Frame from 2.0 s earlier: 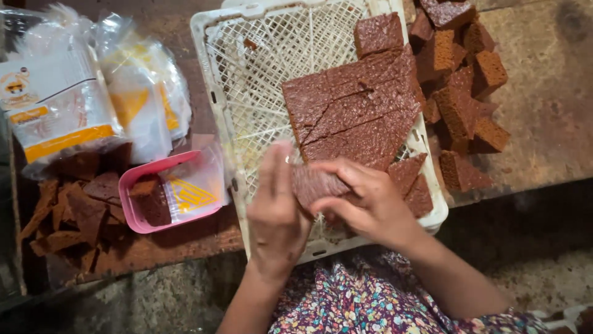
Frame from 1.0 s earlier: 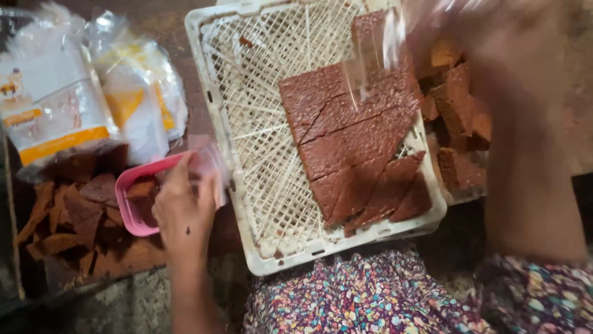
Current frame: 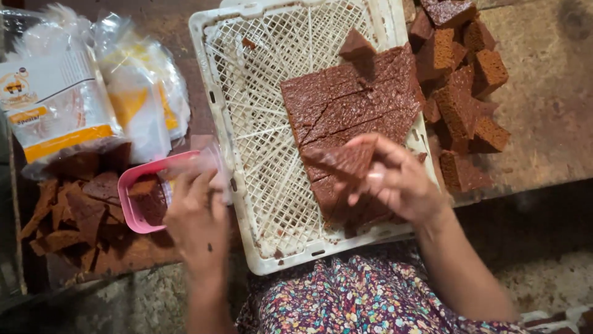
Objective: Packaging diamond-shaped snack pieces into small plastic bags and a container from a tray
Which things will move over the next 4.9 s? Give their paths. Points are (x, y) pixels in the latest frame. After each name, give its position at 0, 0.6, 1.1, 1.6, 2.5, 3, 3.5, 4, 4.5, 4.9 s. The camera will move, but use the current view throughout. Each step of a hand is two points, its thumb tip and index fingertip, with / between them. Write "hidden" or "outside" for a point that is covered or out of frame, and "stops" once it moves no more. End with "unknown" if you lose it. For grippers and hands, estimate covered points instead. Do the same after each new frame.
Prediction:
brown cake wedge: (343, 160) (290, 158) (307, 139) hidden hidden hidden hidden hidden hidden hidden
brown cake wedge: (357, 45) (357, 45) (357, 45) (357, 45) (305, 167) hidden hidden hidden hidden hidden
brown cake wedge: (303, 97) (303, 97) (303, 97) (303, 97) (303, 97) (303, 97) (284, 113) (264, 144) (264, 144) (286, 115)
brown cake wedge: hidden hidden hidden hidden hidden hidden (329, 86) (320, 176) hidden hidden
small clear plastic bag: (196, 172) (292, 156) (318, 153) hidden hidden hidden hidden hidden hidden hidden
small clear plastic bag: hidden hidden (190, 188) (201, 177) (264, 143) hidden hidden hidden hidden hidden
small clear plastic bag: hidden hidden hidden hidden (192, 188) (204, 174) (206, 175) (267, 158) hidden hidden
small clear plastic bag: hidden hidden hidden hidden hidden hidden hidden (196, 191) (211, 173) (210, 177)
left hand: (214, 195)/(217, 167) (321, 191)/(330, 158) (351, 209)/(359, 188) (210, 192)/(201, 168) (299, 182)/(293, 150) (198, 180)/(189, 149) (210, 196)/(203, 168) (304, 183)/(293, 141) (206, 181)/(194, 153) (203, 178)/(196, 179)
right hand: (374, 175)/(351, 148) (322, 191)/(319, 178) (314, 195)/(297, 175) (371, 36)/(388, 31) (308, 178)/(312, 154) (347, 40)/(319, 28) (321, 108)/(328, 67) (319, 194)/(324, 166) (262, 87)/(282, 69) (276, 137)/(270, 111)

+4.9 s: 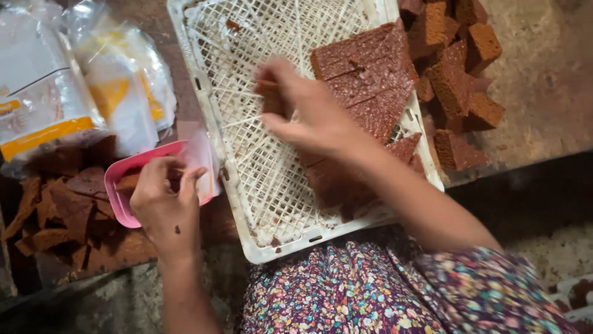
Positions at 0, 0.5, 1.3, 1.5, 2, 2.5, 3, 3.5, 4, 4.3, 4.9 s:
brown cake wedge: (273, 95) (333, 115) (324, 171) (282, 127) hidden hidden hidden hidden hidden hidden hidden
brown cake wedge: hidden hidden (293, 105) (293, 105) (293, 105) (256, 115) (304, 165) (266, 122) hidden hidden hidden
brown cake wedge: hidden hidden hidden hidden hidden hidden (309, 104) (309, 104) (309, 104) (296, 101) (294, 159)
small clear plastic bag: (198, 165) (187, 168) (260, 143) (282, 126) (343, 178) hidden hidden hidden hidden hidden hidden
small clear plastic bag: hidden hidden hidden (174, 180) (174, 180) (193, 168) (225, 155) (266, 123) hidden hidden hidden
small clear plastic bag: hidden hidden hidden hidden hidden hidden hidden (177, 179) (195, 167) (189, 161) (256, 142)
left hand: (191, 168)/(183, 168) (196, 179)/(194, 162) (293, 174)/(291, 129) (325, 173)/(329, 140) (246, 171)/(246, 140) (195, 168)/(185, 169) (260, 178)/(251, 121) (332, 170)/(320, 138) (197, 174)/(185, 141) (191, 166)/(186, 166) (285, 183)/(277, 139)
right hand: (264, 120)/(257, 92) (368, 137)/(348, 124) (339, 182)/(351, 163) (327, 176)/(328, 166) (336, 173)/(324, 174) (253, 139)/(251, 94) (327, 169)/(345, 152) (301, 169)/(291, 141) (347, 59)/(324, 50) (317, 115)/(320, 89) (296, 170)/(291, 142)

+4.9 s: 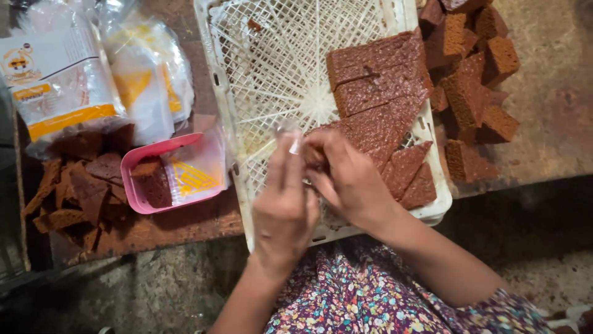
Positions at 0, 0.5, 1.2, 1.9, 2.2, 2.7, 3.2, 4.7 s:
brown cake wedge: (326, 145) (326, 145) (311, 177) hidden hidden hidden hidden hidden
brown cake wedge: hidden hidden hidden (337, 151) (324, 152) (314, 179) hidden hidden
brown cake wedge: (328, 182) (328, 182) (328, 182) (328, 182) (328, 182) (328, 182) (328, 182) (282, 140)
small clear plastic bag: (196, 170) (211, 158) (230, 144) hidden hidden hidden hidden hidden
small clear plastic bag: hidden hidden (196, 173) (210, 162) (211, 163) (253, 157) hidden hidden
small clear plastic bag: hidden hidden hidden hidden hidden (193, 173) (209, 163) (277, 145)
left hand: (298, 182)/(295, 139) (222, 171)/(204, 129) (259, 177)/(257, 140) (208, 159)/(199, 134) (214, 164)/(199, 166) (296, 183)/(281, 135) (203, 172)/(189, 130) (291, 181)/(287, 141)
right hand: (310, 171)/(308, 143) (328, 101)/(287, 96) (336, 186)/(322, 159) (318, 69)/(310, 53) (347, 152)/(336, 130) (323, 200)/(311, 167) unknown

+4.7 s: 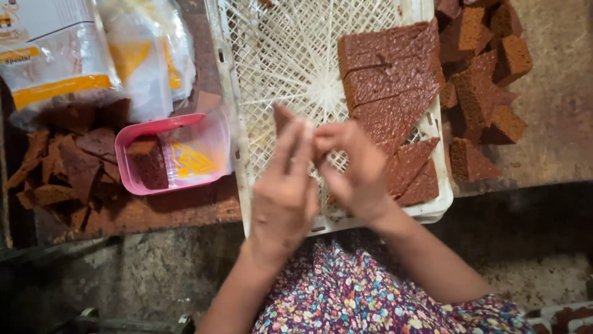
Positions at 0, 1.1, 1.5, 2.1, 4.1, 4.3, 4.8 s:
brown cake wedge: hidden (351, 132) (344, 153) hidden hidden hidden hidden
brown cake wedge: hidden hidden hidden hidden (306, 87) (297, 107) (313, 156)
small clear plastic bag: (197, 153) (217, 142) (287, 131) hidden hidden hidden hidden
small clear plastic bag: hidden hidden (200, 150) (212, 140) hidden hidden hidden
small clear plastic bag: hidden hidden hidden hidden (210, 141) (211, 138) (223, 133)
left hand: (299, 167)/(301, 125) (218, 147)/(215, 132) (316, 170)/(321, 126) (217, 152)/(212, 124) (213, 145)/(203, 112) (211, 154)/(212, 146) (272, 159)/(273, 114)
right hand: (311, 155)/(321, 144) (340, 155)/(351, 135) (332, 168)/(337, 145) (370, 59)/(327, 35) outside (292, 115)/(290, 63) (334, 172)/(339, 139)

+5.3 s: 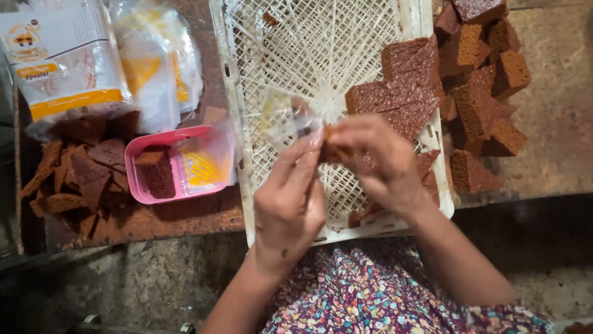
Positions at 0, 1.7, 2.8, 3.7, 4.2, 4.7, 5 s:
brown cake wedge: (367, 97) (367, 97) (318, 179) hidden hidden hidden hidden
brown cake wedge: hidden hidden (315, 121) (337, 124) (322, 179) hidden hidden
brown cake wedge: hidden hidden (374, 135) (374, 135) (374, 135) (374, 135) (361, 137)
small clear plastic bag: (204, 162) (217, 152) (246, 148) hidden hidden hidden hidden
small clear plastic bag: hidden hidden (199, 165) (216, 148) (246, 154) hidden hidden
small clear plastic bag: hidden hidden hidden hidden (199, 167) (217, 146) (218, 147)
left hand: (301, 169)/(317, 135) (219, 160)/(208, 129) (281, 178)/(285, 132) (226, 151)/(212, 155) (280, 173)/(286, 133) (226, 155)/(206, 125) (215, 156)/(207, 154)
right hand: (339, 149)/(337, 134) (474, 11)/(456, 20) (324, 195)/(329, 161) (324, 140)/(330, 113) (333, 194)/(324, 161) (393, 40)/(389, 32) (375, 133)/(360, 126)

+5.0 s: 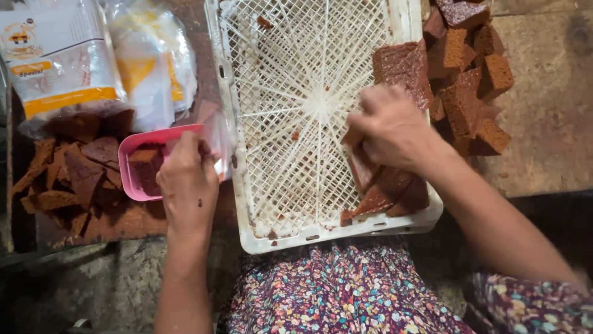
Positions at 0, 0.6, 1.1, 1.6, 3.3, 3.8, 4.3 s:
brown cake wedge: (355, 135) (355, 146) (332, 148) hidden hidden hidden hidden
brown cake wedge: (363, 170) hidden hidden (319, 128) hidden hidden hidden
small clear plastic bag: (215, 144) (226, 130) (335, 150) hidden hidden hidden hidden
small clear plastic bag: hidden hidden (203, 160) (217, 145) hidden hidden hidden
small clear plastic bag: hidden hidden hidden hidden (269, 239) (263, 241) (288, 208)
left hand: (212, 153)/(204, 151) (255, 164)/(263, 125) (315, 182)/(353, 162) (210, 157)/(206, 152) (232, 236)/(232, 217) (220, 227)/(226, 209) (285, 217)/(287, 225)
right hand: (369, 132)/(355, 125) (377, 150)/(365, 127) (346, 129)/(345, 126) (314, 139)/(327, 120) (385, 41)/(368, 35) (260, 221)/(268, 210) (319, 221)/(289, 162)

